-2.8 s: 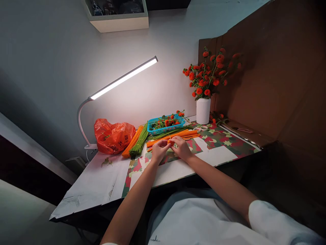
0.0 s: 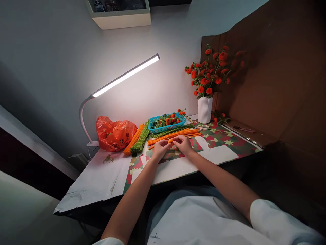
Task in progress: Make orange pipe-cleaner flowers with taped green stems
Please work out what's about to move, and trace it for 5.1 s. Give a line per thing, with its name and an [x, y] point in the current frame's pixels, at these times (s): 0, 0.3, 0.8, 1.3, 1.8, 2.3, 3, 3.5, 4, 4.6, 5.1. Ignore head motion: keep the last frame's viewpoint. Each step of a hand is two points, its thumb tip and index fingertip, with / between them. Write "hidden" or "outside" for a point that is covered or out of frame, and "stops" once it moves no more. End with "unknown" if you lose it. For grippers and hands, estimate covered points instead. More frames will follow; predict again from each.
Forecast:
left hand: [173, 143]/[171, 142] [172, 142]/[171, 142] [169, 138]/[170, 141] [170, 140]/[171, 144] [171, 141]/[171, 140] [171, 142]/[172, 141] [166, 136]/[170, 138] [172, 140]/[176, 140] [166, 137]/[167, 138] [168, 137]/[168, 139] [165, 136]/[165, 136]

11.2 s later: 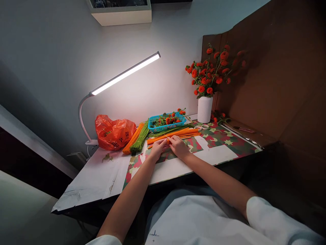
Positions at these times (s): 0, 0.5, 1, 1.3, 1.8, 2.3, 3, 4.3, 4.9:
orange pipe-cleaner flower with green stem: [168, 140] [168, 142] [167, 140] [167, 139] [167, 142] [173, 144] [173, 146] [170, 141] [168, 138]
right hand: [170, 143]/[165, 139] [169, 144]/[166, 143] [169, 144]/[166, 144] [169, 141]/[170, 131] [165, 148]/[166, 135] [166, 147]/[164, 139] [166, 145]/[166, 148] [168, 144]/[168, 139] [167, 143]/[169, 134]

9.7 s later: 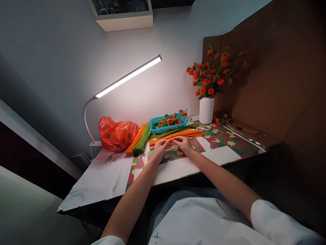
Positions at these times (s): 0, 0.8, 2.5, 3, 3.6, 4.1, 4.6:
orange pipe-cleaner flower with green stem: [172, 141] [173, 141] [114, 137] hidden hidden hidden hidden
left hand: [171, 140]/[171, 141] [170, 140]/[171, 141] [118, 139]/[114, 137] [121, 114]/[122, 107] [157, 137]/[168, 136] [165, 138]/[173, 137] [167, 141]/[172, 138]
right hand: [171, 140]/[172, 140] [172, 143]/[171, 141] [173, 145]/[170, 145] [170, 144]/[167, 142] [163, 153]/[159, 154] [164, 150]/[160, 152] [165, 151]/[161, 150]

